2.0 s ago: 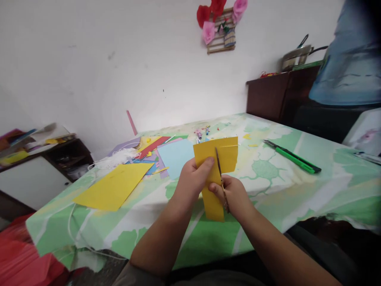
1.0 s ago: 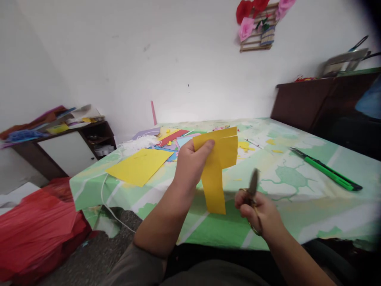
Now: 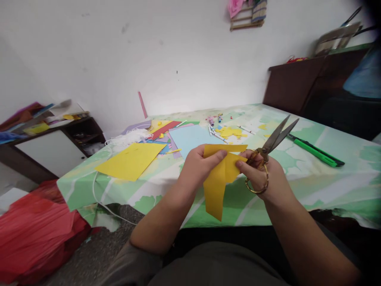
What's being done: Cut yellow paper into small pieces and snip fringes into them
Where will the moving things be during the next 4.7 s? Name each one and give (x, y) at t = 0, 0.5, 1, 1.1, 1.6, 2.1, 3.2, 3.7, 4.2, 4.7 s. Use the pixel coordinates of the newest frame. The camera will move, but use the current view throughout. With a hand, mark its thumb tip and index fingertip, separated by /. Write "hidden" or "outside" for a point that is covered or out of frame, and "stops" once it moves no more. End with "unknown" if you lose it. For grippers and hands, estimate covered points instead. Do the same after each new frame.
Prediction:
gold-handled scissors: (264, 153) (262, 159) (268, 159) (264, 164) (263, 175) (252, 174) (252, 176) (254, 179) (256, 179) (283, 170)
long yellow paper strip: (215, 180) (222, 179) (220, 181) (215, 178) (207, 175) (202, 179) (209, 179) (213, 179) (218, 181) (223, 175)
left hand: (226, 151)/(222, 152) (224, 153)/(221, 155) (232, 154)/(227, 155) (229, 153)/(224, 155) (222, 153)/(219, 152) (217, 156)/(208, 149) (220, 161)/(211, 154) (226, 161)/(216, 153) (231, 164)/(220, 154) (236, 156)/(225, 148)
right hand: (235, 161)/(239, 160) (234, 164)/(237, 165) (248, 162)/(247, 169) (249, 168)/(251, 177) (251, 184)/(267, 189) (240, 183)/(258, 187) (240, 186)/(260, 188) (243, 191)/(260, 192) (248, 195)/(262, 195) (273, 180)/(272, 185)

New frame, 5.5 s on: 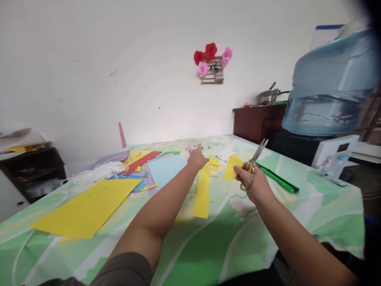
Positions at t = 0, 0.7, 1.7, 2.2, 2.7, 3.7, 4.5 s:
gold-handled scissors: (252, 163) (219, 189) (213, 216) (211, 216) (208, 220) (228, 193) (238, 187)
long yellow paper strip: (203, 189) (204, 201) stops
small yellow paper rectangle: (233, 168) (183, 172) (199, 192) (198, 193) (195, 199) (220, 179) (207, 184)
left hand: (211, 160)/(207, 149) (191, 175)/(190, 175) (206, 197)/(205, 195) (206, 199)/(206, 197) (201, 193)/(200, 196) (227, 178)/(222, 185) (211, 185)/(213, 182)
right hand: (234, 165)/(239, 169) (209, 189)/(214, 198) (201, 217)/(208, 227) (200, 222)/(204, 228) (198, 225)/(205, 235) (219, 193)/(220, 205) (228, 189)/(226, 193)

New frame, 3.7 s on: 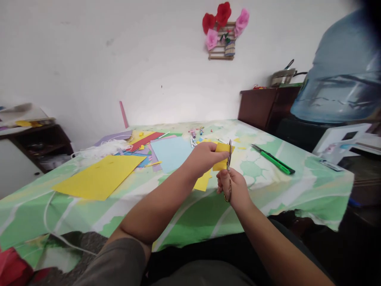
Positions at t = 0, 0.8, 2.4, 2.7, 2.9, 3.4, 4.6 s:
gold-handled scissors: (229, 169) (238, 165) hidden (199, 143) (203, 142) (197, 154) (201, 157)
small yellow paper rectangle: (222, 156) (209, 162) (164, 155) (171, 150) (175, 146) (182, 157) (189, 157)
left hand: (229, 154)/(224, 161) (212, 162)/(214, 160) (171, 146)/(173, 148) (174, 141)/(175, 144) (180, 140)/(180, 143) (187, 152)/(186, 153) (192, 155)/(195, 158)
right hand: (220, 168)/(219, 180) (228, 166)/(226, 171) unknown

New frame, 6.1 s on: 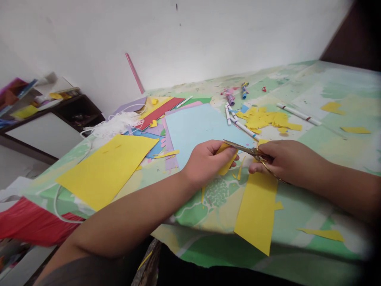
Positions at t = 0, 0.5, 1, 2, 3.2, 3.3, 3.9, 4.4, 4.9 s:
left hand: (239, 149)/(237, 156) (238, 147)/(237, 156) (240, 146)/(237, 152) (237, 147)/(237, 152) (235, 144)/(235, 152) (234, 145)/(234, 153) (232, 145)/(234, 152) (237, 147)/(238, 155) (237, 148)/(239, 155)

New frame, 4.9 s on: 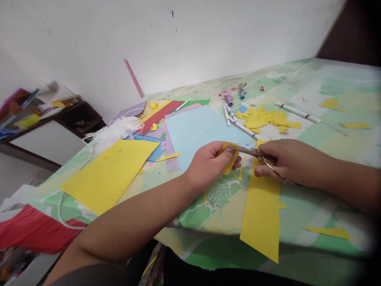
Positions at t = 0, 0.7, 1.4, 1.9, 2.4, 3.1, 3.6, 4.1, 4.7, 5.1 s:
small yellow paper rectangle: (230, 159) (231, 158) (226, 156) (228, 156) (229, 157) (229, 156) (228, 154) (226, 150) (229, 153) (229, 151)
left hand: (237, 148)/(239, 155) (238, 148)/(238, 155) (235, 143)/(234, 151) (236, 143)/(236, 151) (239, 146)/(239, 153) (237, 145)/(236, 151) (237, 145)/(234, 152) (234, 140)/(233, 149) (238, 144)/(237, 153) (238, 142)/(239, 150)

